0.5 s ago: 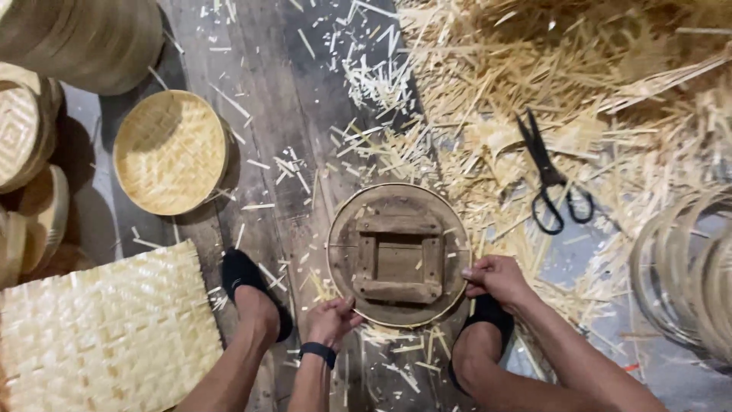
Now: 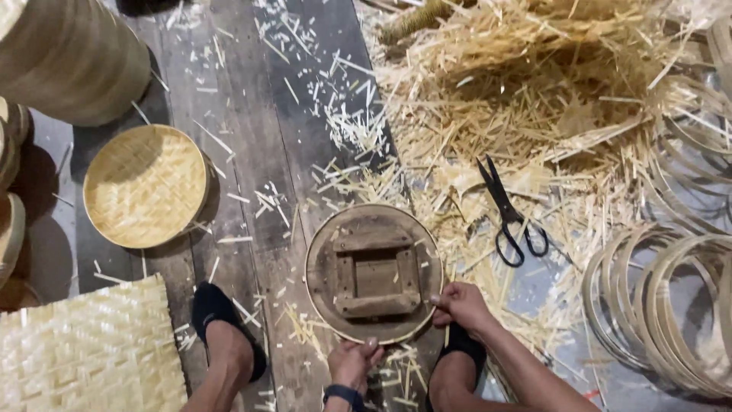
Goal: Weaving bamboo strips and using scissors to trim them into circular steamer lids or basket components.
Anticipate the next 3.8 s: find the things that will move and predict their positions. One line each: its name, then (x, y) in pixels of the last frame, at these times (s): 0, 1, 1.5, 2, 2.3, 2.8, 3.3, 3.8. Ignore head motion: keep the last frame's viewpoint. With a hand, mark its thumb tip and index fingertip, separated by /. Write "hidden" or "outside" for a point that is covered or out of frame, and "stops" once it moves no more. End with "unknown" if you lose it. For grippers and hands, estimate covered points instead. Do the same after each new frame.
round wooden mold: (374, 274) (394, 266) (411, 265) (406, 253) (391, 262) hidden hidden hidden
round woven bamboo tray: (374, 276) (351, 297) (229, 33) (229, 33) (229, 33) (229, 33) hidden hidden
square woven bamboo mat: (89, 355) (89, 355) (89, 355) (54, 394) outside (341, 269) (372, 262) (331, 259)
left hand: (372, 342)/(368, 336) (363, 340)/(367, 338) (269, 306)/(257, 275) (207, 396)/(199, 395) (251, 305)/(241, 297) (293, 280)/(282, 258) (328, 279)/(318, 273) (317, 274)/(306, 275)
right hand: (434, 300)/(440, 304) (420, 286)/(417, 267) (445, 267)/(427, 262) (473, 246)/(462, 244) (444, 276)/(453, 270) (476, 237)/(456, 227) (445, 253)/(450, 253) (373, 284)/(368, 248)

